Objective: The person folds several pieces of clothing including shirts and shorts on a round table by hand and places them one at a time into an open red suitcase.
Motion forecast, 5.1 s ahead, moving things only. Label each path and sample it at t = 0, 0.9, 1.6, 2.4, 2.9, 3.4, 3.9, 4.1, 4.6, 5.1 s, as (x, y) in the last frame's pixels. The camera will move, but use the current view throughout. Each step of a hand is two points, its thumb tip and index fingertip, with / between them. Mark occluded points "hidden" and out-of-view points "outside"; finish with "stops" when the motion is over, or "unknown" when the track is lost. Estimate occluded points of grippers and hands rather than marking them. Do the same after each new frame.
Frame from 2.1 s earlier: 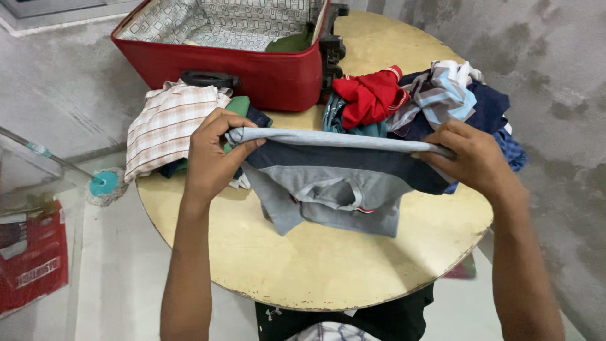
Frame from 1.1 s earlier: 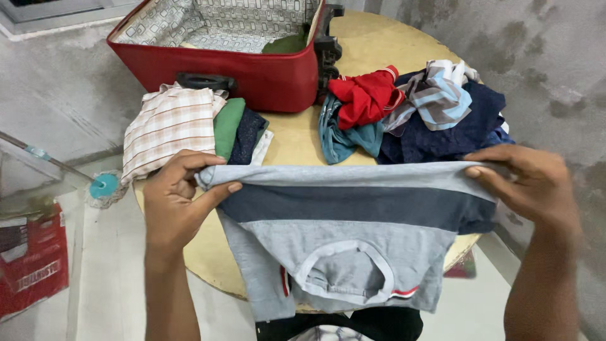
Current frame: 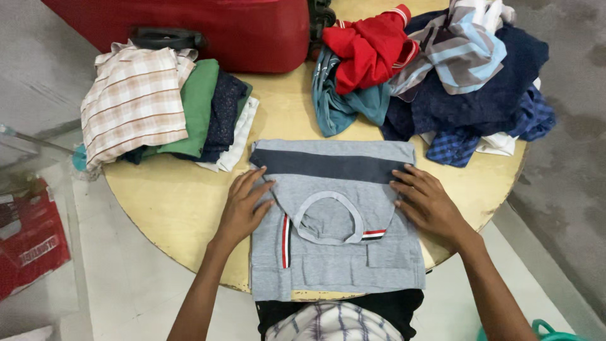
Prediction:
gray sweatshirt with striped sleeves: (334, 218) (338, 216) (337, 190) (339, 187) (336, 192) (333, 202) (326, 219) (326, 219) (329, 202) (357, 213)
left hand: (271, 201)/(272, 180) (290, 169)/(291, 161) (295, 103)/(291, 84) (296, 159)/(292, 157) (186, 136)/(189, 134) (121, 130)/(118, 122) (298, 259)/(294, 222) (299, 261)/(295, 231) (299, 218)/(296, 209) (374, 241)/(372, 229)
right hand: (398, 204)/(392, 183) (394, 170)/(395, 164) (384, 103)/(385, 95) (372, 171)/(376, 164) (467, 149)/(464, 147) (581, 145)/(572, 148) (366, 259)/(373, 224) (366, 268)/(373, 232) (369, 231)/(374, 221) (358, 249)/(380, 214)

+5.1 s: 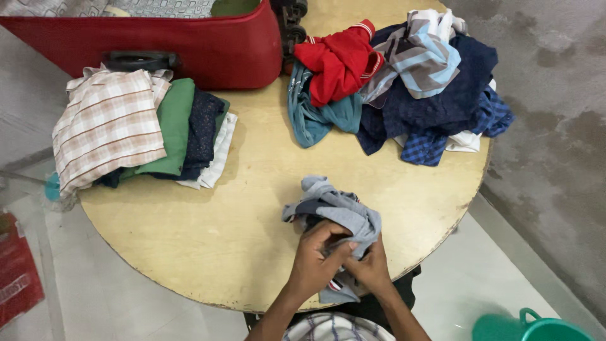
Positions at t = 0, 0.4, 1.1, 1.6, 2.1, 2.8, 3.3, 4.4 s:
gray sweatshirt with striped sleeves: (336, 220) (358, 174) (361, 74) stops
left hand: (351, 243)/(348, 232) (334, 243)/(336, 227) (308, 250)/(311, 240) (289, 222)/(288, 211) (286, 201)/(289, 191) (98, 35)/(88, 18) (39, 53)/(54, 28) (24, 21)/outside
right hand: (339, 253)/(357, 217) (373, 174)/(390, 146) (328, 199)/(323, 186) (310, 185)/(302, 169) (311, 155)/(295, 150) (168, 45)/(180, 25) (84, 76)/(119, 51) outside

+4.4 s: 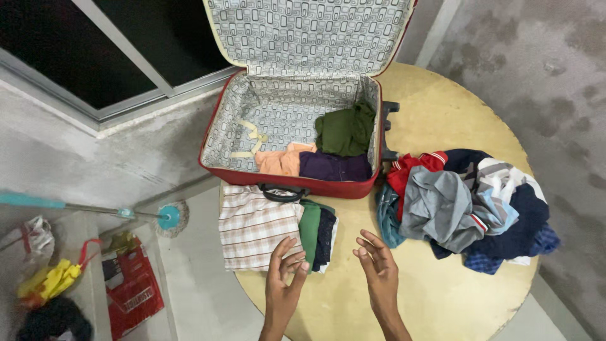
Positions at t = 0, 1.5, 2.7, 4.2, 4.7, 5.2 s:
folded peach shirt: (281, 161) (281, 161) (281, 161) (280, 177) stops
left hand: (304, 266)/(288, 240) outside/(188, 326) (194, 301)/(203, 267) (274, 167)/(278, 157) (286, 173)/(282, 162) (281, 170)/(274, 167)
right hand: (361, 251)/(364, 235) outside/(224, 326) (212, 289)/(227, 281) (280, 183)/(286, 199) (287, 185)/(283, 191) (284, 186)/(280, 182)

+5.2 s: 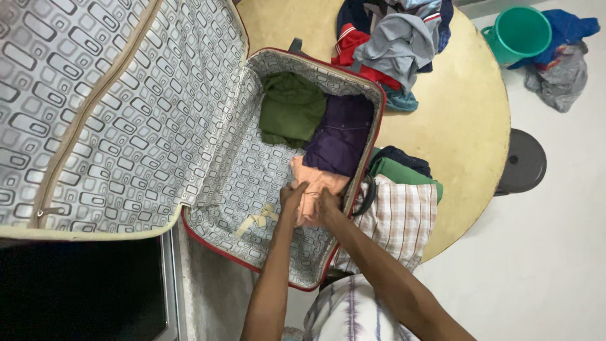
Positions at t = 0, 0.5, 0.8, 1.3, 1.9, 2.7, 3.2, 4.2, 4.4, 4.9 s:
folded peach shirt: (315, 189) (288, 206) (300, 224) (393, 201) (397, 199) (395, 197) (398, 197) (414, 209) stops
left hand: (308, 181)/(301, 189) (284, 205)/(275, 205) (297, 230)/(279, 218) (397, 209)/(371, 187) (411, 224)/(406, 196) (406, 221)/(402, 194) (411, 225)/(405, 197) (321, 172)/(323, 172) (330, 166)/(327, 160) (327, 152)/(325, 155)
right hand: (323, 182)/(312, 189) (309, 193)/(297, 198) (332, 209)/(319, 205) (426, 205)/(416, 194) (414, 209)/(430, 191) (406, 207)/(415, 187) (408, 208)/(418, 190) (329, 172)/(336, 166) (332, 168)/(330, 175) (344, 159)/(340, 169)

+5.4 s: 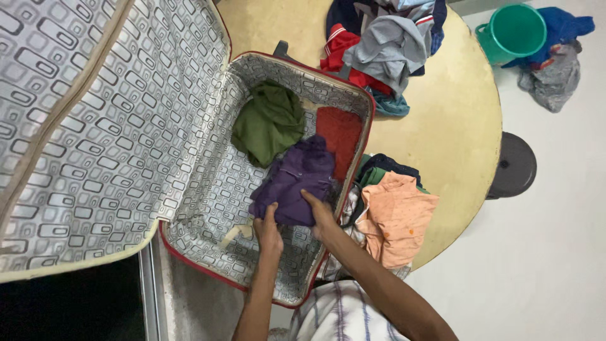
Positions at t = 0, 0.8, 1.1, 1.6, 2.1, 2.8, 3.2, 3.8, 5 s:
folded purple shirt: (295, 182) (387, 211) (401, 216) (390, 219) (410, 229) stops
olive green garment: (268, 123) (268, 123) (268, 123) (268, 123) (268, 123) (268, 123) (260, 124) (257, 133) (393, 224)
left hand: (274, 203)/(274, 199) (379, 246)/(364, 229) (385, 244)/(373, 237) (367, 262)/(355, 268) (345, 258)/(347, 261) (260, 184)/(262, 186) (249, 166)/(245, 171) (250, 159)/(248, 158) (390, 259)/(367, 238)
right hand: (303, 191)/(299, 191) (421, 225)/(411, 206) (420, 237)/(414, 228) (408, 243)/(425, 234) (408, 236)/(432, 218) (293, 177)/(311, 156) (285, 146)/(308, 127) (277, 148)/(286, 134) (423, 218)/(416, 210)

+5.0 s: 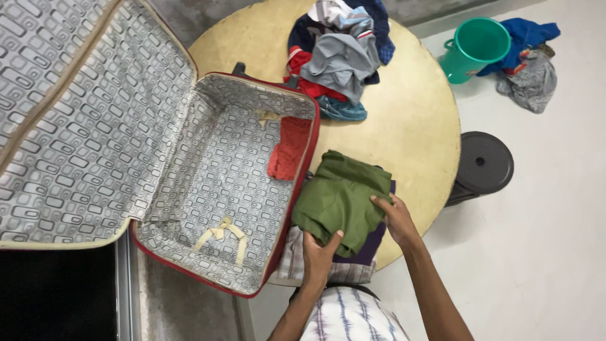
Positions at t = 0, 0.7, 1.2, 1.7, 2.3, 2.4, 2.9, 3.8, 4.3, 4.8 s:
coral red dotted garment: (289, 149) (289, 149) (289, 149) (289, 149) (289, 149) (289, 149) (290, 143) (295, 145) (266, 158) (239, 180)
left hand: (339, 233)/(321, 217) (346, 248)/(332, 231) (353, 248)/(339, 213) (349, 249)/(340, 213) (278, 192)/(274, 177) (265, 181)/(262, 171) (267, 171)/(261, 168) (274, 163)/(271, 166) (248, 170)/(241, 167) (232, 195)/(219, 190)
right hand: (374, 197)/(370, 191) (364, 197)/(373, 180) (324, 185)/(326, 165) (326, 170)/(333, 157) (308, 163)/(316, 143) (291, 163)/(298, 143) (279, 163)/(281, 165) (297, 152)/(289, 156) (277, 169)/(270, 177) (275, 186)/(273, 183)

